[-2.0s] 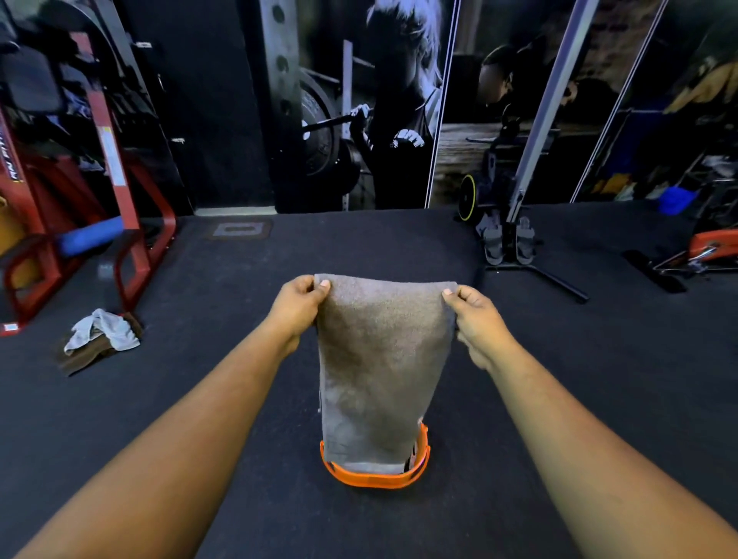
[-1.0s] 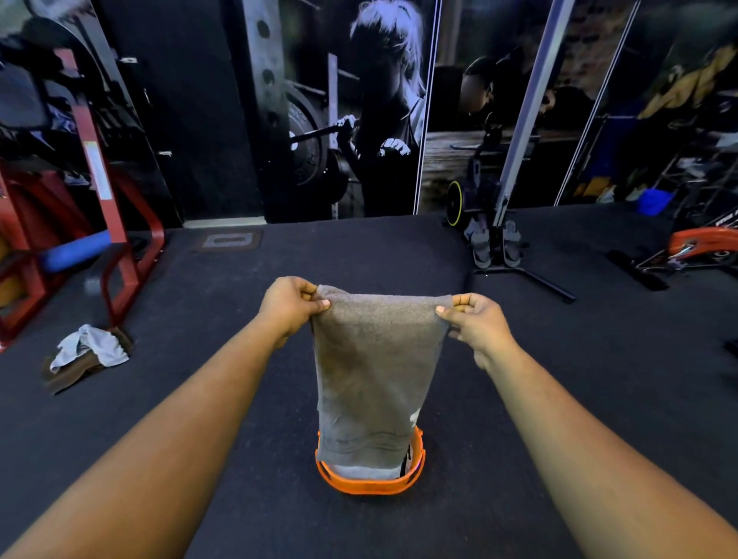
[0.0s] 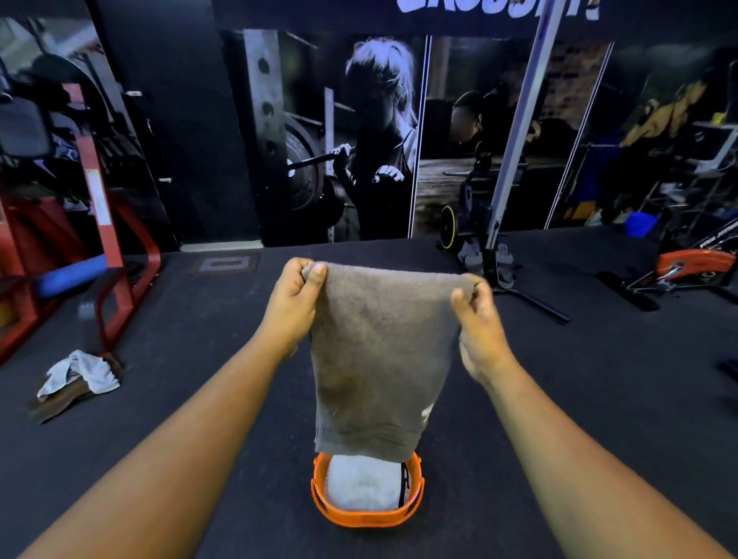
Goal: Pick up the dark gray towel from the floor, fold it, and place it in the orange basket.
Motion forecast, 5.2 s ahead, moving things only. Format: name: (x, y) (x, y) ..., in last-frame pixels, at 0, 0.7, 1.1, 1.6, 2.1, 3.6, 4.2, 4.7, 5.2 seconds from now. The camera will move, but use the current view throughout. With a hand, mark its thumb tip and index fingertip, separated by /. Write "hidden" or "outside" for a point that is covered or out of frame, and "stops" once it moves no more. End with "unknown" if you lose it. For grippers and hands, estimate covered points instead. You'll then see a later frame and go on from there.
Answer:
dark gray towel: (381, 357) (405, 407) (398, 406) (367, 385) (304, 402) (314, 397) (310, 377) (337, 394) (358, 364)
left hand: (321, 266)/(322, 281) (346, 347)/(358, 347) (352, 356)/(356, 372) (330, 359)/(313, 316) (309, 351)/(307, 338) (282, 325)/(287, 285) (289, 330)/(296, 292) (281, 344)/(277, 313) (298, 350)/(290, 309)
right hand: (430, 313)/(435, 302) (438, 356)/(434, 346) (438, 353)/(436, 364) (430, 381)/(432, 339) (416, 341)/(408, 340) (372, 367)/(347, 391) (396, 366)/(367, 390) (386, 358)/(383, 356) (402, 330)/(409, 317)

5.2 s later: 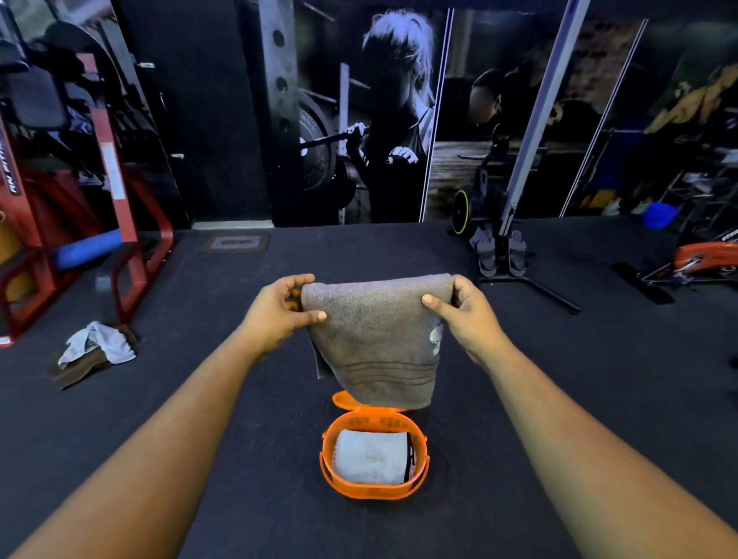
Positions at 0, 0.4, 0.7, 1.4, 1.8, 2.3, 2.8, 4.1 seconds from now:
dark gray towel: (378, 338) (376, 338) (374, 326) (362, 357) (387, 368) (376, 425) (370, 453) (367, 420)
left hand: (320, 322)/(311, 282) (319, 306)/(316, 267) (323, 287)/(317, 276) (322, 304)/(332, 316) (353, 350)/(356, 355) (359, 413)/(355, 422) (347, 457)/(341, 453) (362, 446)/(350, 422)
right hand: (423, 306)/(430, 293) (433, 294)/(431, 277) (436, 284)/(449, 275) (398, 351)/(401, 339) (412, 344)/(412, 344) (397, 419)/(398, 410) (392, 455)/(401, 447) (371, 438)/(383, 416)

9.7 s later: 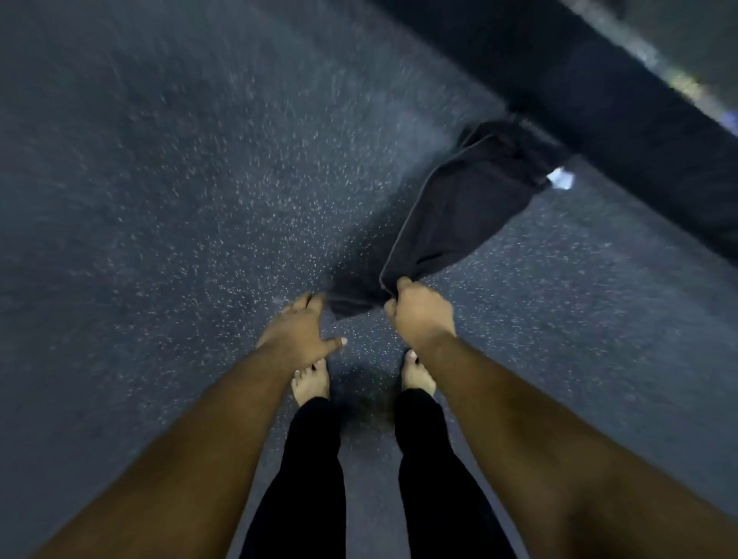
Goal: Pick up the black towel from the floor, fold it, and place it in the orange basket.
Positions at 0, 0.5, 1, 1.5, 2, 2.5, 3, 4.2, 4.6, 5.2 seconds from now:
black towel: (461, 213) (588, 429) outside outside hidden hidden hidden outside outside outside

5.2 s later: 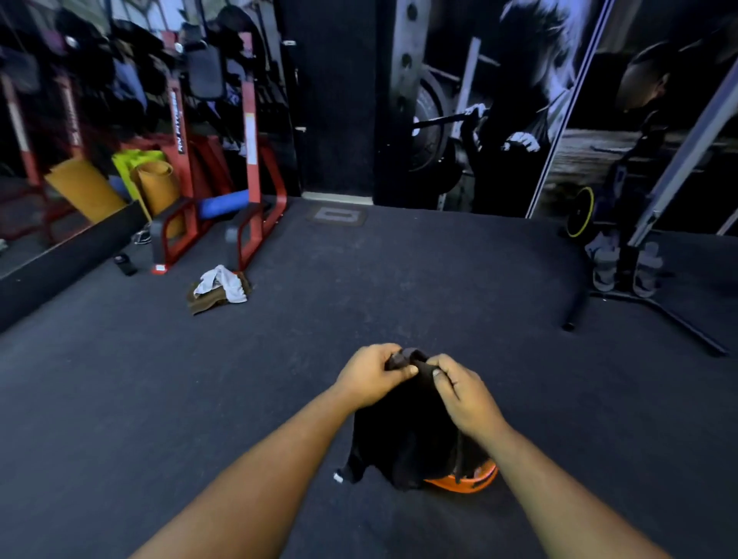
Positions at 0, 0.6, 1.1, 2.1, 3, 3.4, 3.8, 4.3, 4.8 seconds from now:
black towel: (406, 426) (463, 406) (484, 450) (458, 449) (476, 451) (462, 410) (470, 387) (463, 379) (450, 382)
left hand: (415, 369)/(404, 370) (426, 334)/(416, 343) (440, 365)/(445, 360) (469, 380)/(474, 338) (465, 386)/(467, 380) (420, 334)/(426, 332) (427, 301)/(429, 308) (418, 278)/(423, 281) (421, 278)/(426, 279)
right hand: (433, 373)/(425, 373) (539, 378)/(530, 376) (503, 363)/(508, 375) (482, 368)/(475, 365) (468, 385)/(481, 378) (530, 373)/(529, 370) (558, 326)/(555, 327) (551, 337)/(539, 316) (547, 339)/(548, 335)

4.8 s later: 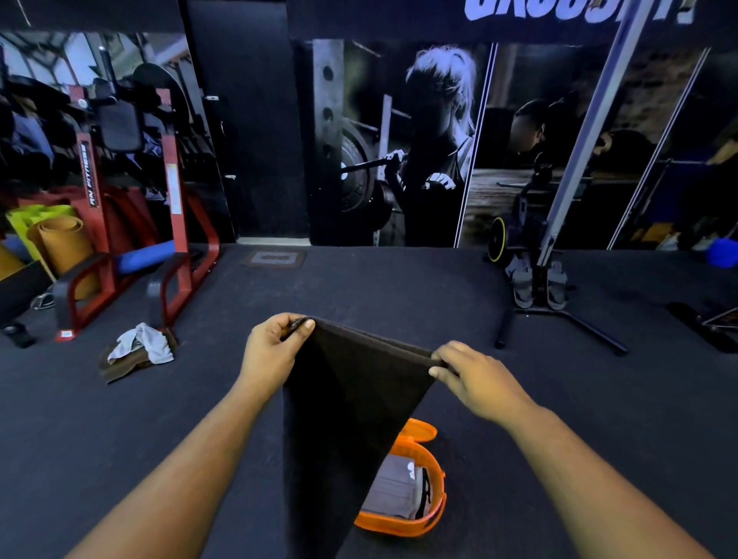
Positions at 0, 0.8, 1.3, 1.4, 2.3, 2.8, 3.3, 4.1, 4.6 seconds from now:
black towel: (344, 426) (385, 428) (382, 428) (382, 429) (376, 466) (385, 445) (399, 427) (402, 464) (381, 432)
left hand: (309, 324)/(315, 324) (325, 337)/(322, 339) (325, 326)/(330, 325) (325, 326)/(331, 324) (387, 379)/(391, 359) (370, 357)/(381, 350) (388, 384)/(390, 366) (394, 409)/(398, 402) (396, 387)/(395, 374)
right hand: (431, 369)/(434, 365) (458, 327)/(454, 314) (466, 324)/(462, 317) (465, 324)/(461, 318) (392, 360)/(380, 364) (409, 360)/(406, 341) (429, 303)/(424, 305) (417, 378)/(418, 364) (415, 405)/(410, 387)

